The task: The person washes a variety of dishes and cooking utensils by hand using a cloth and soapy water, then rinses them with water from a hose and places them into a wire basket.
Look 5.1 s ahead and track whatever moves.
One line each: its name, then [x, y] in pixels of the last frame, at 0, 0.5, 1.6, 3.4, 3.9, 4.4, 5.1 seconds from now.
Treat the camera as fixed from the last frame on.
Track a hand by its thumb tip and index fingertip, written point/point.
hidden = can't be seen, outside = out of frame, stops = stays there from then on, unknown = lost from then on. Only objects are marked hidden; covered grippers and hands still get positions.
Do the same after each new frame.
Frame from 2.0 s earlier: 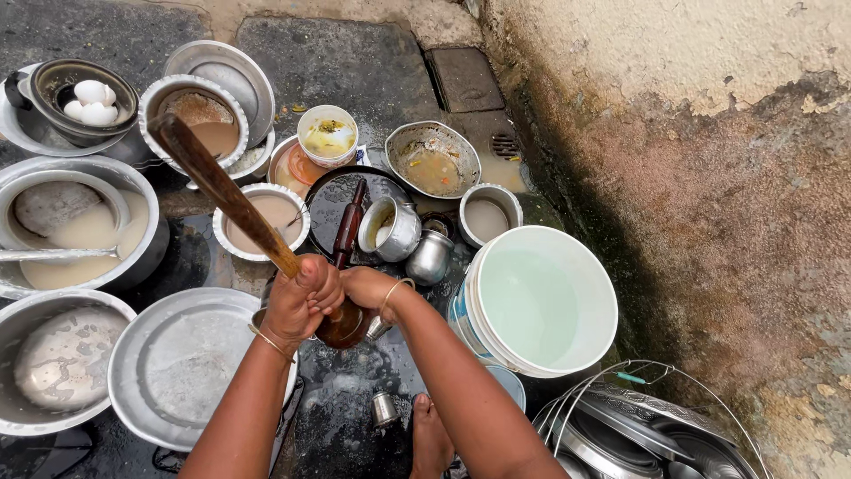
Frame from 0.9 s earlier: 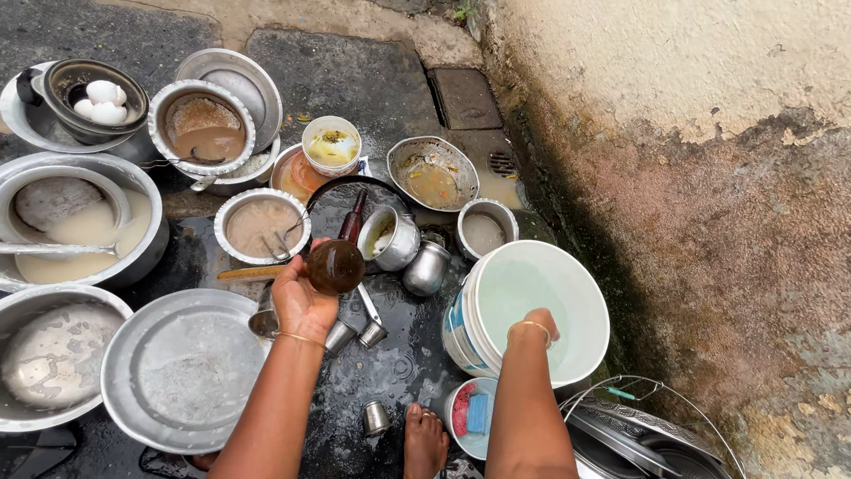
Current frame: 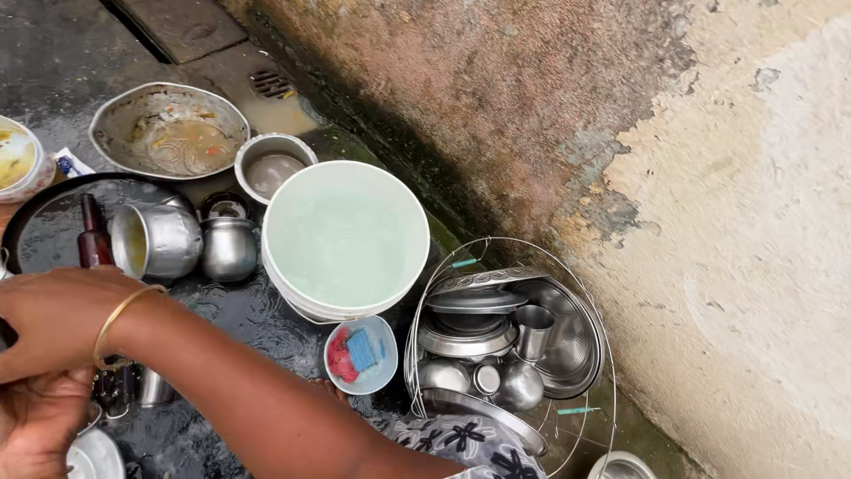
wooden masher with round head: [156, 302] [239, 251] [459, 376] stops
round-bellied steel pot: [229, 246] hidden [229, 258] [159, 346] [175, 341] [181, 332] [185, 328]
left hand: outside/[13, 304] [298, 319]/[301, 239] [92, 352]/[86, 330] [184, 364]/[175, 348] [200, 354]/[190, 339] [201, 340]/[196, 332] [199, 363]/[201, 348]
right hand: [25, 352]/outside [196, 250]/[198, 234] [238, 254]/[255, 214] outside unknown

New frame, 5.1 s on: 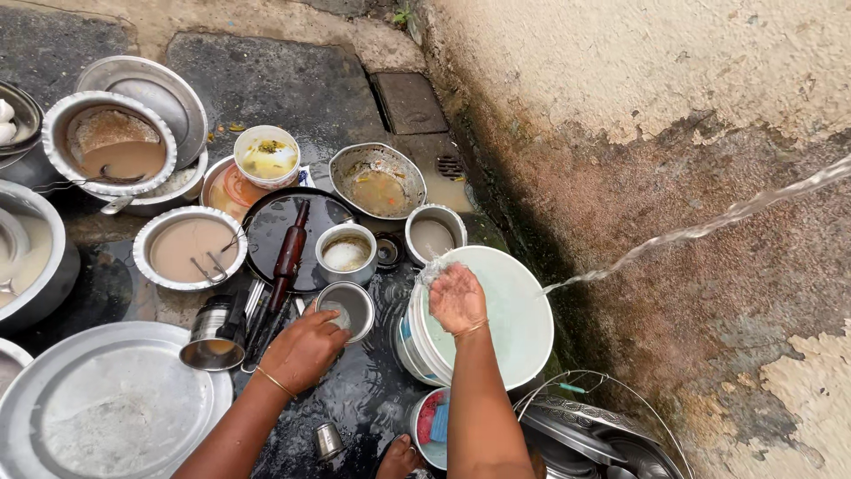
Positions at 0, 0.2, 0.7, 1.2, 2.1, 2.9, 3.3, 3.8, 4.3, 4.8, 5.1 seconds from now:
round-bellied steel pot: [344, 311] [320, 296] [295, 313] [363, 310] [486, 304] [506, 294] [729, 367] [638, 460] stops
small stained aluminium pot: [346, 254] [346, 254] [346, 254] [346, 254] [346, 254] [346, 254] [346, 254] [346, 254] [341, 252] [335, 291] [344, 317]
left hand: [340, 343]/[346, 332] [337, 329]/[338, 320] [248, 295]/[269, 303] [241, 282]/[302, 282] [454, 361]/[449, 354] [466, 325]/[473, 284] [482, 320]/[484, 304] [457, 380]/[472, 336] [310, 363]/[315, 316] [326, 334]/[332, 319] [343, 348]/[355, 337]
right hand: [458, 265]/[451, 274] [343, 288]/[338, 306] [259, 353]/[246, 315] [286, 339]/[291, 262] [462, 330]/[458, 324] [496, 295]/[487, 294] [683, 406]/[666, 403] outside [348, 300]/[351, 266] [373, 293]/[372, 281] [493, 300]/[495, 304]

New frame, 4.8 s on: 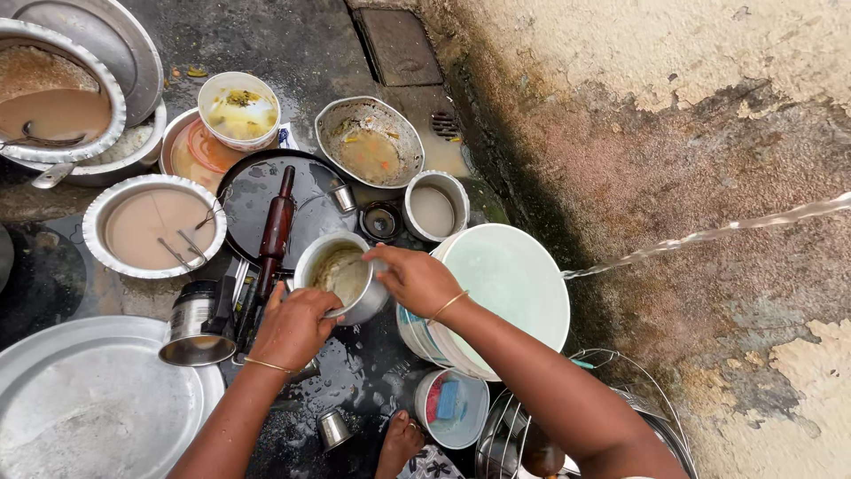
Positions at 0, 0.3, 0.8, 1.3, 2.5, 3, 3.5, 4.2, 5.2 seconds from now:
small stained aluminium pot: [340, 277] [359, 307] [351, 327] [489, 291] [531, 272] [691, 400] outside stops
small steel cup: [343, 197] [343, 197] [343, 197] [343, 197] [343, 197] [343, 197] [343, 197] [343, 197] [331, 235]
left hand: [332, 324]/[336, 306] [354, 340]/[366, 328] [339, 301]/[336, 281] [324, 323]/[314, 300] [490, 356]/[486, 306] [491, 347]/[470, 323] [502, 341]/[481, 331] [357, 379]/[373, 330] [308, 289]/[300, 281]
right hand: [384, 277]/[380, 263] [497, 275]/[497, 279] [349, 297]/[342, 293] [505, 222]/[487, 235] [550, 273]/[538, 268] [686, 415]/[673, 397] [673, 453]/[667, 454] [372, 253]/[376, 239] [344, 211]/[342, 240]

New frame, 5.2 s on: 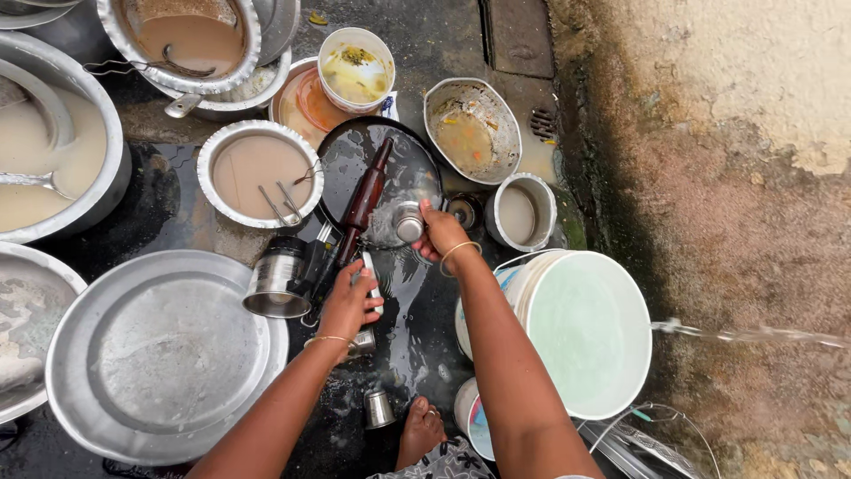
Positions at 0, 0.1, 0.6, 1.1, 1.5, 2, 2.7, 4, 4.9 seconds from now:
small steel cup: [408, 224] [407, 254] [429, 334] [392, 316] [404, 295] [405, 307] [455, 247] outside outside
dark red wooden rolling pin: [364, 201] [364, 201] [364, 201] [364, 201] [364, 201] [362, 206] [386, 230] [364, 388] [365, 359]
left hand: [375, 274]/[367, 262] [368, 259]/[373, 259] [443, 336]/[424, 286] [384, 280]/[395, 287] [402, 298]/[408, 275] [379, 287]/[366, 264] [363, 203]/[342, 201] [250, 300]/[337, 323] [303, 254]/[351, 289]
right hand: [424, 200]/[415, 229] [415, 221]/[416, 256] [560, 315]/[554, 318] [385, 267]/[387, 243] [406, 302]/[401, 266] [390, 321]/[410, 284] [435, 247]/[457, 228] outside/[408, 423] [360, 466]/[383, 412]

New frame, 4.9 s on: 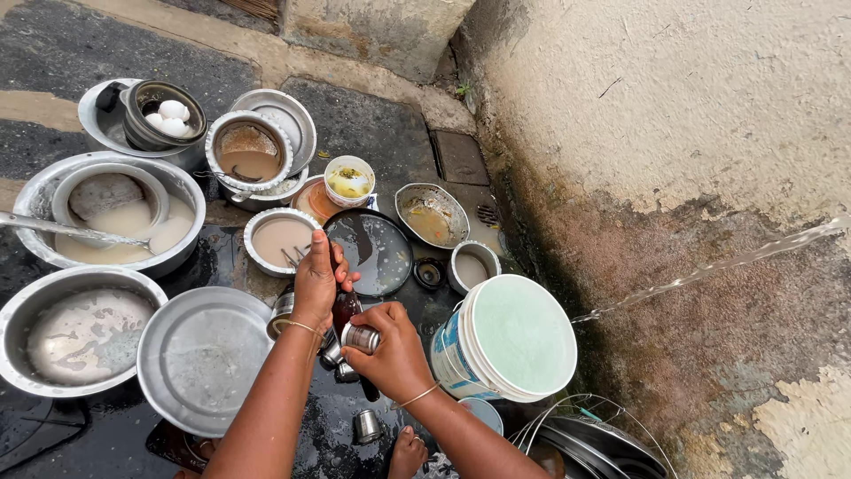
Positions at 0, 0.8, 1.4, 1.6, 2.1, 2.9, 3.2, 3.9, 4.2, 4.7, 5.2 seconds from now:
small steel cup: [360, 339] [368, 334] [388, 308] [392, 304] [367, 321] [365, 329] [362, 329] [408, 290] [400, 305] [387, 306] [477, 327]
dark red wooden rolling pin: [347, 313] [339, 312] [346, 309] [343, 304] [338, 302] [336, 302] [338, 301] [370, 352] [361, 355] [362, 335] [366, 338]
left hand: [315, 230]/[338, 261] [287, 231]/[321, 262] [279, 230]/[315, 236] [299, 228]/[309, 233] [312, 232]/[320, 246] [295, 237]/[308, 248] [306, 240]/[319, 249] [393, 292]/[394, 295] [390, 306]/[390, 306] [376, 291]/[377, 297] [392, 295]/[394, 292]
right hand: [344, 353]/[357, 321] [350, 354]/[362, 320] [374, 310]/[382, 293] [379, 309]/[387, 288] [348, 339]/[366, 304] [351, 341]/[364, 315] [349, 339]/[361, 311] [477, 288]/[467, 282] [493, 314]/[488, 320] [404, 282]/[392, 288] [479, 314]/[481, 324]

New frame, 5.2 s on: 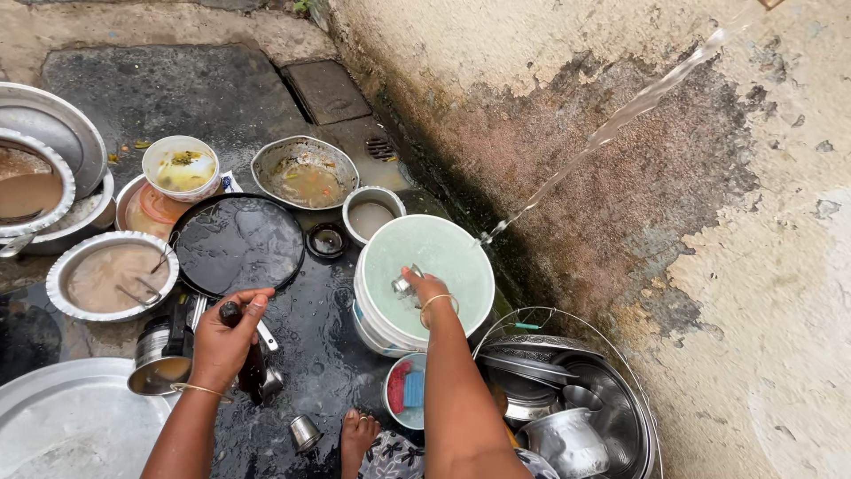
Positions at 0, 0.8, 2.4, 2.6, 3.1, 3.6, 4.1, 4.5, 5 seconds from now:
small steel cup: [406, 282] [508, 295] hidden hidden hidden hidden hidden hidden [598, 381]
dark red wooden rolling pin: [250, 362] [234, 366] [310, 317] [311, 313] [296, 315] [282, 317] [236, 316] [280, 287] [533, 299]
left hand: [266, 301]/[273, 293] [247, 305]/[251, 299] [335, 308]/[330, 303] [330, 315]/[319, 301] [304, 312]/[303, 318] [310, 317]/[295, 312] [206, 300]/[222, 301] [236, 279]/[264, 281] [492, 427]/[482, 351]
right hand: [402, 268]/[410, 276] [501, 302]/[503, 281] unknown

